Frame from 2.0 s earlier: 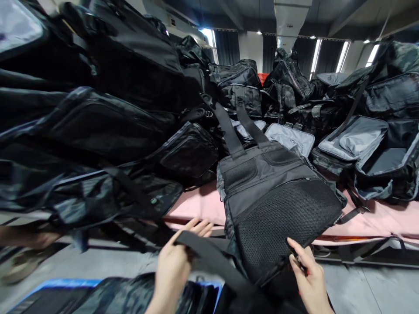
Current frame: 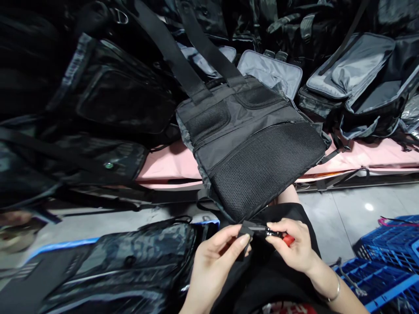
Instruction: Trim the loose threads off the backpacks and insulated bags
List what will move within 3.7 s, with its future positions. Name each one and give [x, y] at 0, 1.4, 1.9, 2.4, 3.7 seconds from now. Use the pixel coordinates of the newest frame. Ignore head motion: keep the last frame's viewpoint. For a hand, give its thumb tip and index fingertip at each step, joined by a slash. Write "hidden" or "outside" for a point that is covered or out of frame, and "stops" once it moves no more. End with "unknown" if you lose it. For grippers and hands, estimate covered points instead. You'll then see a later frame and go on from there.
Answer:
red-handled thread snips: [275, 234] [283, 224] [279, 229] [276, 233] [295, 204]
left hand: [248, 237]/[248, 231] [262, 240]/[262, 231] [253, 234]/[253, 232] [257, 239]/[258, 237] [275, 192]/[275, 193]
right hand: [268, 239]/[267, 232] [266, 224]/[267, 228] [273, 237]/[272, 226] [275, 239]/[273, 228] [290, 206]/[291, 199]

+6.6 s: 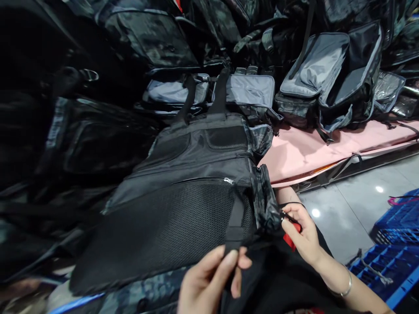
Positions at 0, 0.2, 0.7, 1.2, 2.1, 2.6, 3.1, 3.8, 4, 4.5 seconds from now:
red-handled thread snips: [290, 223] [285, 237] [281, 240] [278, 237] [285, 232] [289, 224] [278, 237] [286, 238] [289, 234] [288, 239]
left hand: [233, 253]/[237, 256] [251, 245]/[252, 233] [254, 247]/[253, 233] [252, 241]/[254, 231] [277, 250]/[281, 265] [257, 245]/[258, 245] [256, 246]/[257, 243] [257, 253]/[262, 248] [252, 246]/[256, 246] [255, 246]/[256, 252]
right hand: [283, 222]/[282, 213] [278, 246]/[278, 233] [274, 248]/[274, 233] [274, 245]/[274, 235] [273, 241]/[270, 238] [278, 233]/[277, 218] [282, 244]/[279, 231] [282, 246]/[279, 236] [287, 242]/[284, 234] [287, 248]/[283, 237]

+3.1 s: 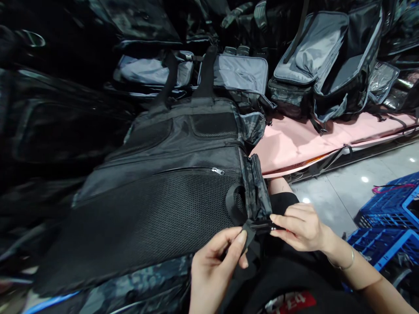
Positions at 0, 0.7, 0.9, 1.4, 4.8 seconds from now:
black and camouflage backpack: [174, 181] [175, 181] [175, 182] [175, 183] [209, 166]
red-handled thread snips: [270, 227] [278, 228] [281, 224] [279, 229] [292, 188]
left hand: [247, 237]/[248, 234] [248, 243]/[253, 238] [242, 237]/[247, 237] [246, 237]/[246, 242] unknown
right hand: [273, 234]/[270, 221] [274, 236]/[271, 226] [278, 232]/[276, 224] [278, 238]/[275, 228] [287, 184]/[286, 186]

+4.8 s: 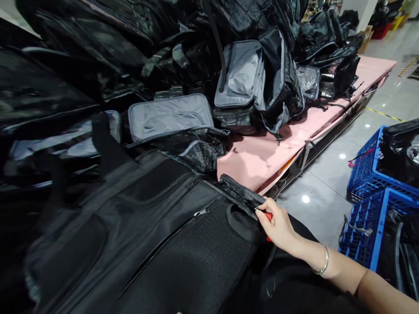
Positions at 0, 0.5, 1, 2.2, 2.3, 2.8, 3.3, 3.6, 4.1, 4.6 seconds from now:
black and camouflage backpack: [154, 244] [148, 256] [136, 265] [155, 259] [155, 259] [158, 258] [158, 254] [152, 247] [156, 254] [141, 270]
red-handled thread snips: [265, 214] [266, 214] [233, 218] [210, 186] [209, 186] [212, 187] [210, 186] [209, 195] [215, 200] [221, 198]
right hand: [258, 212]/[259, 214] [260, 213]/[258, 213] [224, 228]/[229, 221] [204, 187]/[206, 188] [204, 187]/[206, 188] [204, 187]/[206, 189] [204, 187]/[206, 189] [202, 198]/[205, 198] [211, 204]/[209, 197] [214, 201]/[214, 196]

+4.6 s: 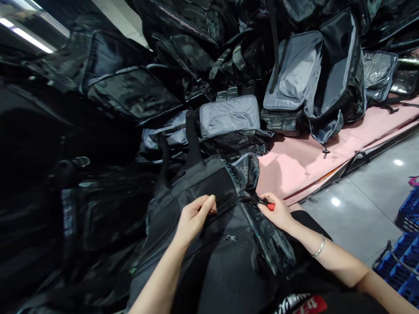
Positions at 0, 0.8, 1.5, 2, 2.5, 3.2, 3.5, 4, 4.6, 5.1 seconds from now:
black and camouflage backpack: [213, 234] [213, 234] [213, 234] [216, 245] [248, 242] [252, 264] [252, 264] [256, 254] [260, 250] [268, 254]
red-handled thread snips: [266, 204] [262, 201] [301, 237] [299, 229] [347, 170] [292, 216] [279, 216] [277, 224] [267, 223] [331, 237]
left hand: [216, 198]/[216, 207] [228, 195]/[228, 199] outside outside outside/[242, 282] [265, 304]/[277, 306] [237, 251]/[244, 235] [236, 235]/[243, 243] [234, 236]/[242, 243] [180, 271]/[190, 271]
right hand: [260, 206]/[260, 200] [257, 204]/[258, 198] [299, 228]/[298, 224] [287, 236]/[293, 226] [331, 166]/[338, 163] [274, 214]/[280, 210] [268, 224]/[273, 214] [267, 235]/[272, 227] [260, 235]/[266, 232] [314, 241]/[316, 231]

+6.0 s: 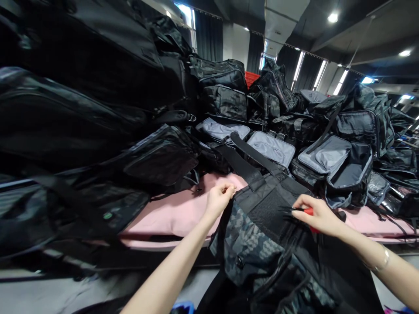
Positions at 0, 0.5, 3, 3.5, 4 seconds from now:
black and camouflage backpack: [285, 249] [282, 248] hidden [298, 255] [276, 229]
red-handled thread snips: [301, 211] [260, 186] hidden hidden hidden
left hand: [236, 186]/[236, 192] [241, 192]/[241, 195] unknown
right hand: [294, 213]/[295, 212] [256, 188]/[259, 190] unknown

